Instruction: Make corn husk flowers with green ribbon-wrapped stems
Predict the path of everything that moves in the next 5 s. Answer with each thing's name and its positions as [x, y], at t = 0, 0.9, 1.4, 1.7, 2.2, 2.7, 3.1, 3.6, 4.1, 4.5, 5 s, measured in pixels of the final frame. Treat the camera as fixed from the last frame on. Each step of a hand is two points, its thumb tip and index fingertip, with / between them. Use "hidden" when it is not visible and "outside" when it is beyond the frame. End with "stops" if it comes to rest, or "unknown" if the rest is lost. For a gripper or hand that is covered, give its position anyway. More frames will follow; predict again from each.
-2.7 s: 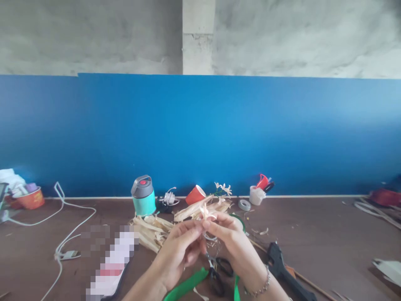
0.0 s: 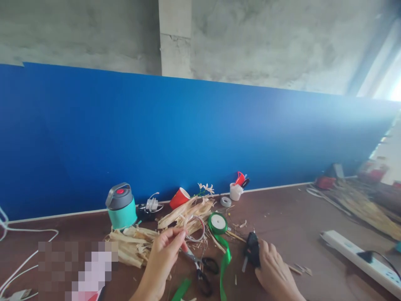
small corn husk flower: [184, 225] [179, 218] stops
black hot glue gun: [253, 251] [204, 236] [204, 237] [203, 237] [203, 238] [203, 239] [203, 239] [203, 239] [203, 241] [205, 237] [206, 237]
left hand: [190, 229]/[188, 237] [181, 221]/[181, 232] [181, 222]/[181, 233] [181, 221]/[181, 233] [181, 220]/[180, 234] stops
right hand: [265, 268]/[257, 249] [199, 236]/[202, 243] [201, 236]/[204, 243] [200, 236]/[203, 244] [200, 236]/[203, 244] [201, 239]/[203, 245] [200, 238]/[203, 245] [201, 240]/[203, 246] [198, 241]/[199, 245] [202, 236]/[205, 244] [201, 236]/[203, 242]

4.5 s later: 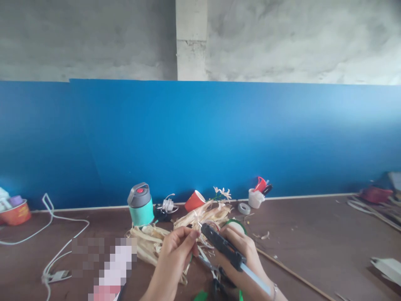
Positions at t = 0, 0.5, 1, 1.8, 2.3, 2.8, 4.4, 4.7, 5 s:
small corn husk flower: [197, 224] [197, 225] [199, 222] [198, 225] [197, 224] [199, 221] [169, 203] [158, 198] [148, 196]
black hot glue gun: [224, 246] [225, 246] [226, 246] [226, 250] [226, 249] [226, 248] [270, 260] [287, 281] [287, 281]
green satin ribbon: [235, 222] [235, 222] [235, 222] [235, 222] [235, 222] [235, 222] [235, 222] [235, 222] [235, 285]
left hand: [200, 228]/[197, 244] [199, 228]/[198, 243] [200, 230]/[201, 241] [201, 228]/[196, 246] [200, 228]/[197, 245] [198, 230]/[199, 242] [172, 216]/[175, 219] [162, 214]/[162, 217] [155, 212]/[156, 216]
right hand: [220, 245]/[223, 253] [219, 244]/[222, 252] [220, 244]/[224, 255] [220, 250]/[223, 255] [221, 249]/[223, 255] [220, 246]/[221, 253] [288, 269]/[273, 254] [236, 297]/[219, 285] [246, 282]/[235, 276]

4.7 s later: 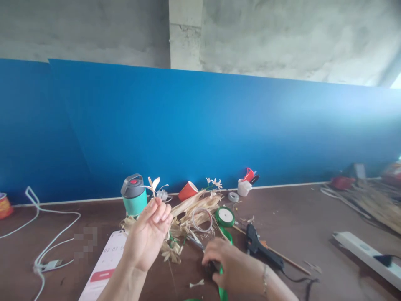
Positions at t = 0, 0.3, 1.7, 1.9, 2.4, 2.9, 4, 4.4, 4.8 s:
small corn husk flower: [154, 186] [144, 185] [188, 207] [190, 208] [183, 208] [193, 213] [188, 207] stops
green satin ribbon: [226, 241] [223, 260] [223, 243] [216, 242] [201, 231] [203, 246] [225, 209] [229, 207] [228, 206]
left hand: [158, 202]/[158, 204] [151, 199]/[152, 203] [186, 216]/[187, 221] [191, 218]/[190, 224] [185, 222]/[185, 229] [190, 223]/[190, 227] [187, 214]/[187, 220] [189, 214]/[189, 224] [191, 217]/[191, 222]
right hand: [224, 270]/[209, 262] [233, 258]/[223, 254] [227, 233]/[217, 235] [217, 226]/[212, 230] [216, 202]/[212, 204] [204, 226]/[190, 217] [203, 221]/[198, 227] [194, 212]/[197, 220] [192, 214]/[197, 224]

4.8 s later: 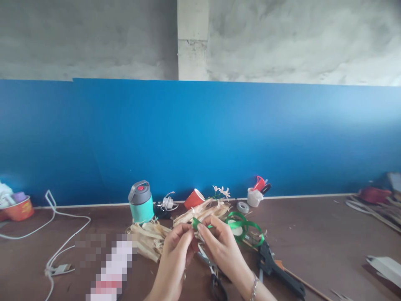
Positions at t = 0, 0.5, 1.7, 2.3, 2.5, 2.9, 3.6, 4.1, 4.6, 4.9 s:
small corn husk flower: [193, 216] [193, 216] [195, 217] [195, 217] [196, 218] [199, 218] [201, 220] [198, 219] [201, 219] [201, 221]
green satin ribbon: [233, 219] [234, 220] [234, 219] [233, 219] [233, 219] [236, 219] [216, 270] [211, 259] [210, 259] [209, 262]
left hand: [195, 228]/[196, 233] [196, 226]/[197, 236] [195, 230]/[201, 229] [194, 231]/[200, 229] [194, 229]/[200, 232] [195, 228]/[198, 245] [196, 232]/[197, 252] [191, 226]/[194, 246] [194, 225]/[195, 247] [199, 227]/[198, 240]
right hand: [197, 224]/[202, 235] [197, 225]/[203, 236] [199, 225]/[204, 238] [199, 226]/[203, 237] [199, 228]/[203, 241] [203, 228]/[206, 229] [203, 224]/[209, 227] [203, 225]/[207, 222] [212, 228]/[207, 212] [210, 227]/[205, 215]

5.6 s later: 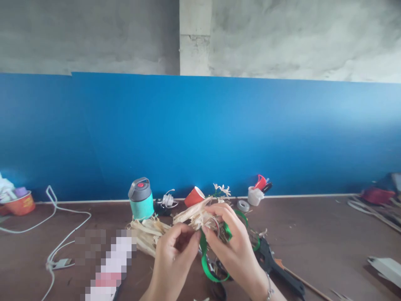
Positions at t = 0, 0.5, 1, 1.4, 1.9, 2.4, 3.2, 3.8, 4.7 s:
right hand: [209, 226]/[207, 215] [209, 227]/[207, 215] [209, 227]/[206, 215] [209, 227]/[206, 215] [208, 225]/[206, 214] [208, 222]/[211, 215] [211, 226]/[205, 226] [210, 225]/[207, 216] [210, 225]/[206, 216]

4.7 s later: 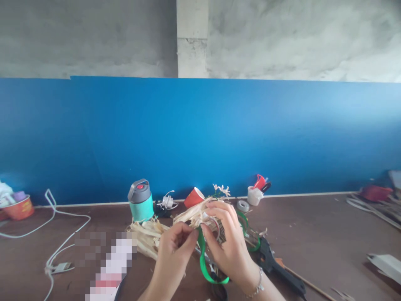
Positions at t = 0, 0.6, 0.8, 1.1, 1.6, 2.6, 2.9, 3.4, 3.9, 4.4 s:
green satin ribbon: [202, 263] [202, 261] [201, 261] [200, 260] [200, 261] [200, 262] [200, 262] [206, 261] [210, 262] [217, 264]
left hand: [198, 230]/[195, 243] [198, 232]/[196, 243] [197, 233]/[197, 243] [195, 232]/[193, 234] [193, 238]/[200, 237] [194, 236]/[199, 234] [195, 236]/[198, 235] [194, 226]/[192, 229] [193, 224]/[193, 231] [194, 225]/[189, 238]
right hand: [209, 224]/[206, 215] [209, 226]/[206, 224] [211, 227]/[207, 229] [210, 226]/[208, 230] [211, 226]/[210, 230] [211, 226]/[209, 230] [211, 227]/[209, 231] [196, 232]/[199, 231] [197, 224]/[200, 232] [199, 224]/[199, 227]

